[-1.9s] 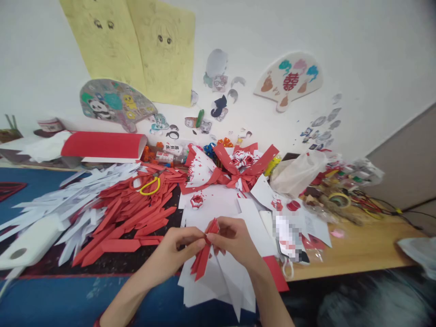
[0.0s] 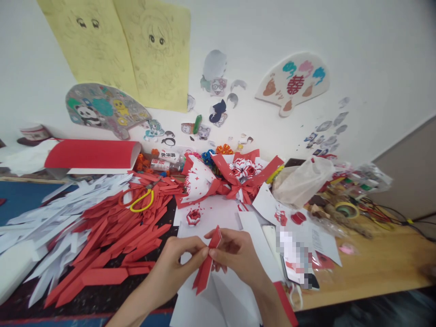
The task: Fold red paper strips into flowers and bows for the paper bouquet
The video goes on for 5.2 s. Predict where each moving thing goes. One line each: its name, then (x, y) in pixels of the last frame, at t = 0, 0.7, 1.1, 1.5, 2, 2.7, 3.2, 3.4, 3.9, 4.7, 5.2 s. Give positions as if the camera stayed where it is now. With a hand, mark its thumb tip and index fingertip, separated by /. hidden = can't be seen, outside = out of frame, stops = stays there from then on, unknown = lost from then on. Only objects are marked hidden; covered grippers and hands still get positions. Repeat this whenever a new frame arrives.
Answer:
bundle of folded red paper strips: (210, 252) (210, 234) (207, 229) (205, 232) (206, 238) (209, 238) (210, 237) (210, 233) (209, 239) (208, 248) (209, 249)
left hand: (210, 252)/(213, 266) (207, 240)/(209, 231) (202, 228)/(201, 224) (207, 237)/(208, 222) (208, 242)/(212, 235) (203, 244)/(214, 235) (204, 242)/(213, 234) (205, 239)/(214, 231) (204, 243)/(209, 240) (205, 256)/(209, 251) (207, 255)/(207, 250)
right hand: (208, 254)/(206, 242) (215, 238)/(215, 227) (213, 232)/(214, 225) (210, 238)/(213, 231) (215, 239)/(216, 237) (215, 245)/(218, 241) (217, 242)/(219, 239) (216, 238)/(218, 235) (217, 241)/(217, 235) (214, 251)/(216, 245) (215, 250)/(214, 243)

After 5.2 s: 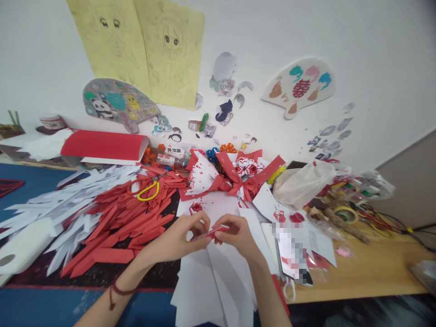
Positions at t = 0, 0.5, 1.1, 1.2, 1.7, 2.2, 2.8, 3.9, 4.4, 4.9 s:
bundle of folded red paper strips: (211, 233) (200, 220) (205, 238) (205, 237) (208, 248) (209, 249) (212, 247) (214, 233) (212, 231) (208, 225)
left hand: (210, 237)/(209, 234) (205, 226)/(202, 224) (202, 241)/(204, 238) (203, 240)/(204, 239) (205, 255)/(200, 254) (201, 253)/(197, 259) (204, 251)/(201, 256) (211, 236)/(211, 235) (211, 237)/(210, 240) (208, 230)/(207, 230)
right hand: (216, 234)/(216, 229) (206, 235)/(210, 208) (210, 244)/(209, 234) (206, 245)/(206, 235) (212, 253)/(211, 249) (215, 254)/(213, 250) (219, 251)/(216, 247) (216, 237)/(215, 233) (212, 233)/(208, 228) (205, 250)/(218, 205)

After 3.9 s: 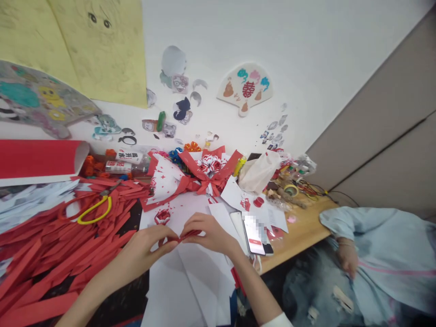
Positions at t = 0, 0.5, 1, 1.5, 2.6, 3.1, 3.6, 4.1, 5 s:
bundle of folded red paper strips: (180, 239) (178, 238) (173, 233) (171, 238) (175, 245) (177, 242) (176, 243) (176, 238) (168, 231)
left hand: (177, 243)/(177, 242) (177, 244)/(177, 248) (173, 238)/(173, 238) (169, 239)/(174, 240) (174, 251)/(166, 255) (173, 247)/(166, 252) (172, 247)/(168, 252) (177, 247)/(175, 252) (169, 235)/(167, 239)
right hand: (182, 243)/(180, 239) (178, 240)/(173, 236) (171, 260)/(181, 209) (176, 250)/(178, 212) (178, 248)/(178, 246) (181, 244)/(178, 243) (181, 245)/(176, 243) (178, 241)/(173, 217) (171, 245)/(172, 205)

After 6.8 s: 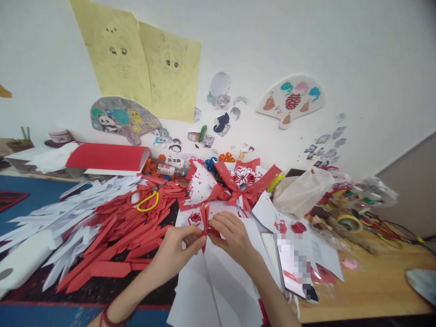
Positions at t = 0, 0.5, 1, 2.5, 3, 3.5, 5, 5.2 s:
bundle of folded red paper strips: (206, 231) (207, 227) (208, 230) (204, 230) (200, 234) (194, 240) (196, 220) (197, 217)
left hand: (207, 237)/(203, 248) (204, 232)/(203, 241) (207, 236)/(206, 241) (198, 234)/(201, 237) (195, 239)/(199, 239) (189, 246)/(191, 240) (191, 242)/(201, 223) (192, 231)/(202, 214)
right hand: (212, 230)/(207, 225) (213, 227)/(209, 226) (212, 237)/(211, 228) (211, 232)/(205, 235) (203, 238)/(200, 241) (198, 246)/(193, 245) (201, 229)/(196, 224) (201, 222)/(197, 217)

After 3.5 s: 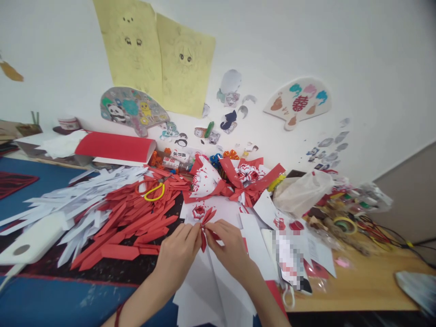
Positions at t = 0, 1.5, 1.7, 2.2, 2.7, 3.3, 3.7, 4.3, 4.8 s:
bundle of folded red paper strips: (203, 227) (206, 209) (208, 206) (216, 181) (219, 177) (216, 177) (214, 181) stops
left hand: (199, 233)/(200, 227) (201, 229)/(210, 212) (204, 218)/(213, 204) (211, 193)/(218, 182) (217, 187)/(215, 174) (209, 189)/(216, 174) (209, 183)/(212, 177) (211, 185)/(211, 192) (212, 185)/(216, 173)
right hand: (207, 232)/(203, 232) (210, 218)/(206, 213) (212, 210)/(208, 206) (219, 186)/(216, 182) (225, 181)/(221, 179) (218, 180)/(216, 178) (218, 182)/(215, 181) (218, 183)/(214, 186) (219, 184)/(214, 186)

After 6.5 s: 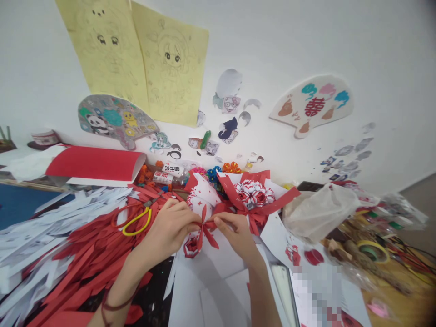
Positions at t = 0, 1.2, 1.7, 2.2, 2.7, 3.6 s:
bundle of folded red paper strips: (203, 226) (208, 229) (210, 237) (212, 239) (203, 237) (202, 232)
left hand: (196, 221)/(200, 226) (204, 233)/(204, 230) (207, 237)/(205, 237) (209, 238)/(207, 239) (199, 235)/(198, 236) (198, 232)/(198, 232)
right hand: (216, 219)/(208, 224) (212, 230)/(209, 228) (217, 232)/(211, 237) (224, 233)/(214, 241) (204, 260)/(204, 233) (209, 240)/(204, 229)

